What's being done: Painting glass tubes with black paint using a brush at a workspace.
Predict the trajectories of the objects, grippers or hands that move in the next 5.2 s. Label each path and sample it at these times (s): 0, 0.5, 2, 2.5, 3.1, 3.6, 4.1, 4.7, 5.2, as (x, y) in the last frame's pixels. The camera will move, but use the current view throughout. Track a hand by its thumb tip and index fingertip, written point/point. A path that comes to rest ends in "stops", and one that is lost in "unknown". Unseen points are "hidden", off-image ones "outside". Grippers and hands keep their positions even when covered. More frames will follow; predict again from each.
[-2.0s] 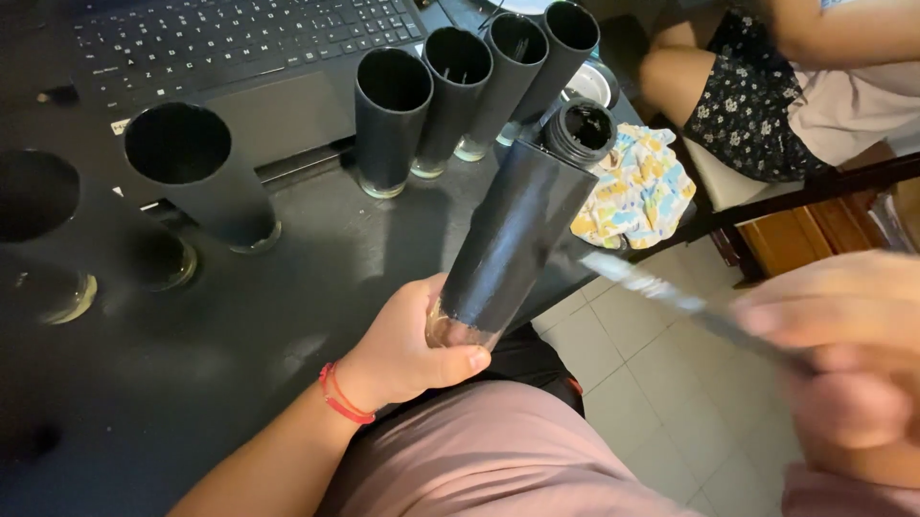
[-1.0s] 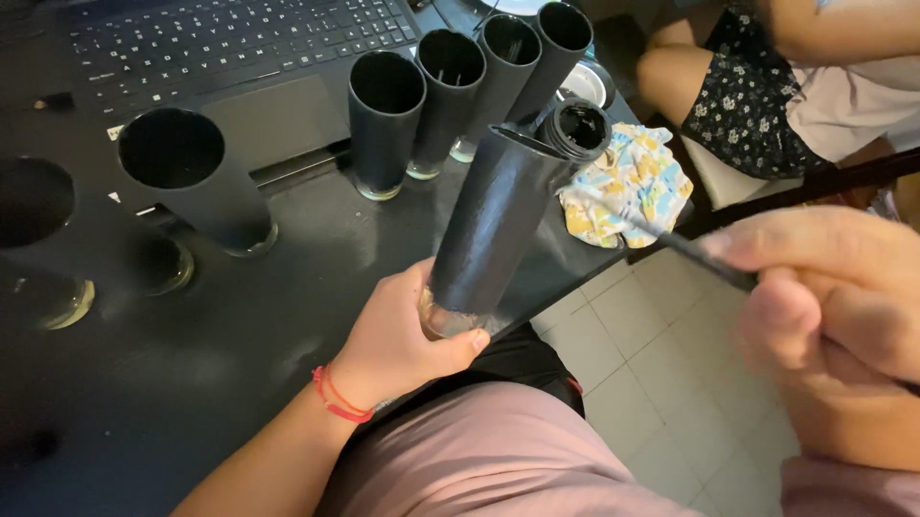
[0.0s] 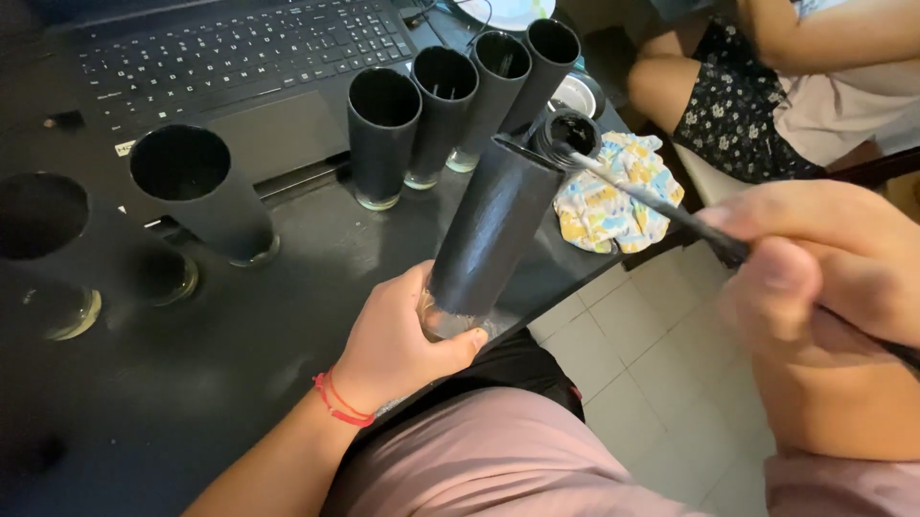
black-handled paintbrush: (726, 244) (706, 296) (835, 140) (686, 100) (620, 109) (724, 94) (705, 203) (699, 304) (682, 263)
left hand: (476, 337)/(459, 311) (477, 338)/(461, 311) (471, 351)/(481, 303) (464, 330)/(487, 289) (490, 341)/(487, 304) (483, 342)/(491, 295) (485, 336)/(447, 366) (466, 335)/(455, 335) (470, 339)/(464, 320)
right hand: (785, 261)/(763, 267) (761, 304)/(798, 324) (906, 180)/(871, 163) (662, 101)/(675, 109) (584, 128)/(602, 148) (757, 71)/(755, 80) (771, 198)/(768, 204) (712, 316)/(692, 276) (715, 287)/(743, 288)

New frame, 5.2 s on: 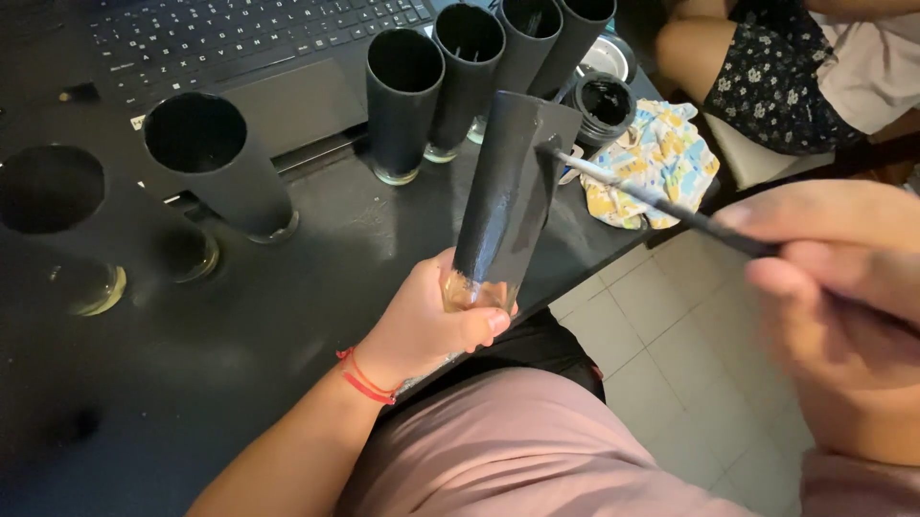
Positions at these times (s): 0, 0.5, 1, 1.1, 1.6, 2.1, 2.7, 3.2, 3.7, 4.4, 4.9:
tall glass painted black: (510, 204) (507, 200) (514, 214) (517, 218) (521, 220) (518, 222) (519, 219) (522, 222) (522, 224) (496, 211) (474, 205)
black-handled paintbrush: (736, 240) (709, 273) (767, 206) (787, 180) (831, 190) (785, 291) (781, 272) (821, 194) (824, 168) (696, 68) (671, 72)
left hand: (495, 321)/(488, 301) (501, 310)/(500, 280) (488, 326)/(487, 315) (488, 332)/(499, 312) (478, 336)/(494, 318) (478, 340)/(479, 331) (498, 325)/(483, 315) (501, 328)/(494, 305) (498, 327)/(499, 304) (499, 308)/(482, 292) (478, 302)/(491, 262)
right hand: (774, 267)/(807, 268) (714, 294)/(704, 263) (832, 187)/(773, 205) (852, 139)/(776, 175) outside/(818, 188) (823, 304)/(763, 261) (848, 272)/(782, 249) outside/(845, 186) (891, 150)/(821, 158) (649, 76)/(676, 77) (629, 87)/(652, 95)

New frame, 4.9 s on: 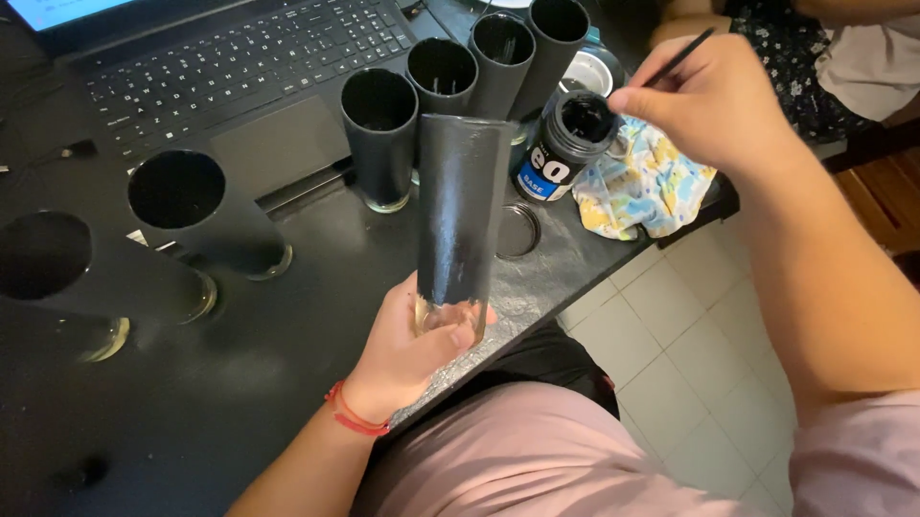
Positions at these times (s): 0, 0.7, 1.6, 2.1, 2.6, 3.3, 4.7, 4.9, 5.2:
tall glass painted black: (459, 230) (463, 228) (464, 214) (469, 209) (476, 213) (480, 235) (473, 238) stops
black-handled paintbrush: (650, 82) (768, 205) (634, 366) (678, 340) (637, 357) (777, 228) (823, 68) (793, 126) (652, 207)
left hand: (468, 327)/(480, 285) (463, 331)/(499, 302) (472, 325)/(438, 343) (478, 319)/(468, 302) (484, 319)/(473, 301) (469, 347)/(441, 355) (478, 338)/(458, 332) (474, 334)/(487, 341) (462, 340)/(495, 343)
right hand: (609, 100)/(633, 106) (884, 210)/(856, 201) (648, 394)/(635, 356) (691, 347)/(656, 315) (670, 395)/(694, 384) (902, 319)/(853, 298) (866, 28)/(856, 52) (861, 110)/(837, 124) (696, 221)/(698, 202)

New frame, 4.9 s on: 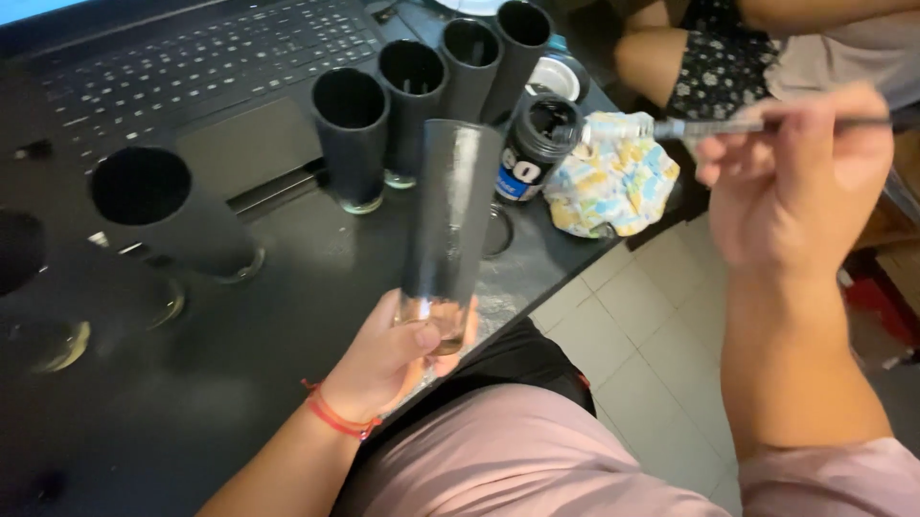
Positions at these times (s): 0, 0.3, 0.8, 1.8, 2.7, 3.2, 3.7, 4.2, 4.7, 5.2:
tall glass painted black: (448, 237) (444, 235) (441, 238) (459, 253) (460, 267) (460, 269) (461, 252) (454, 237) (452, 240) (465, 241)
black-handled paintbrush: (740, 126) (617, 202) (593, 270) (696, 256) (703, 293) (665, 372) (674, 320) (658, 385) (668, 323) (657, 371)
left hand: (451, 328)/(464, 336) (439, 335)/(471, 338) (419, 342)/(478, 322) (426, 355)/(484, 338) (392, 361)/(480, 349) (390, 362)/(478, 349) (407, 351)/(479, 342) (427, 342)/(463, 350) (419, 352)/(410, 380) (437, 356)/(440, 364)
right hand: (796, 111)/(778, 125) (656, 214)/(658, 197) (604, 297)/(620, 286) (726, 274)/(692, 233) (743, 312)/(679, 264) (675, 400)/(638, 350) (699, 344)/(649, 299) (692, 412)/(631, 367) (679, 373)/(654, 321) (684, 429)/(655, 380)

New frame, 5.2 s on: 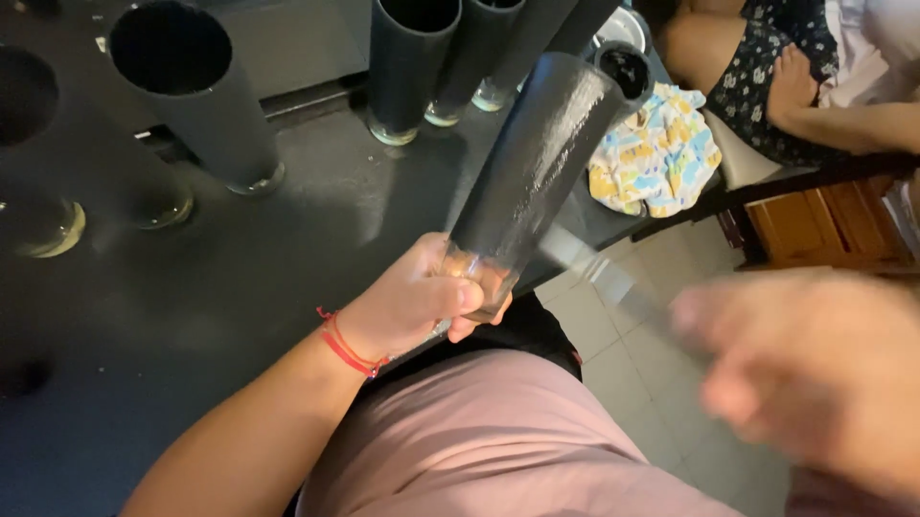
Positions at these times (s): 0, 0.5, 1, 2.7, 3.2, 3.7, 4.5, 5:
tall glass painted black: (529, 184) (526, 181) (538, 206) (558, 220) (468, 258) (432, 276) (436, 265) (441, 220)
black-handled paintbrush: (704, 352) (718, 316) (777, 263) (824, 375) outside (828, 51) (686, 53) (762, 34)
left hand: (480, 303)/(478, 312) (477, 299)/(446, 320) (506, 311)/(468, 321) (505, 339)/(536, 290) (510, 377)/(500, 304) (492, 359)/(480, 312) (470, 300)/(435, 289) (478, 285)/(468, 245)
right hand: (724, 413)/(700, 361) (740, 344)/(694, 282) (807, 290)/(783, 227) (845, 379)/(840, 384) outside/(897, 195) (822, 36)/(772, 56) (669, 51)/(673, 61) (753, 21)/(756, 34)

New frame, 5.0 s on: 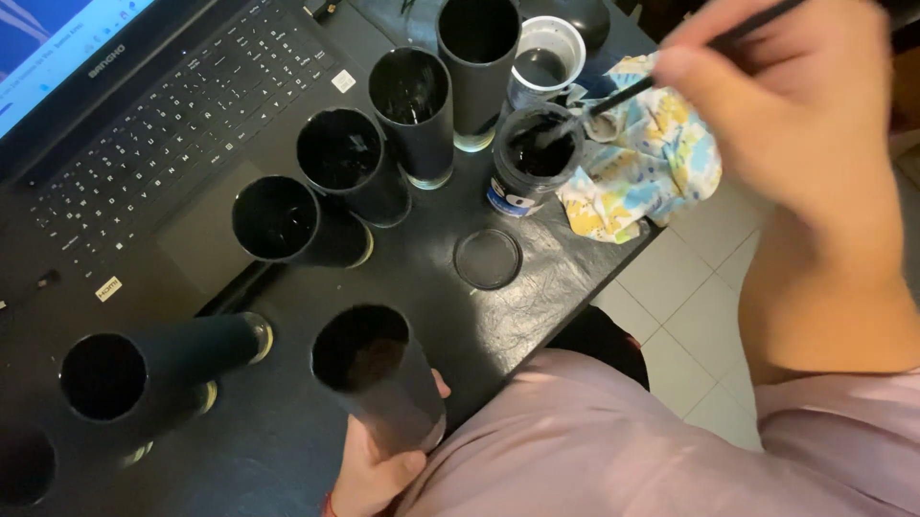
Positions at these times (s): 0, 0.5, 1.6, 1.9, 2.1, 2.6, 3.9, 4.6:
tall glass painted black: (382, 381) (460, 393) outside outside outside outside outside outside
black-handled paintbrush: (676, 63) (778, 343) outside outside outside outside outside outside
left hand: (423, 451)/(423, 381) outside/(520, 442) outside outside outside outside outside outside
right hand: (657, 53)/(671, 62) outside/(868, 309) outside outside outside outside outside outside

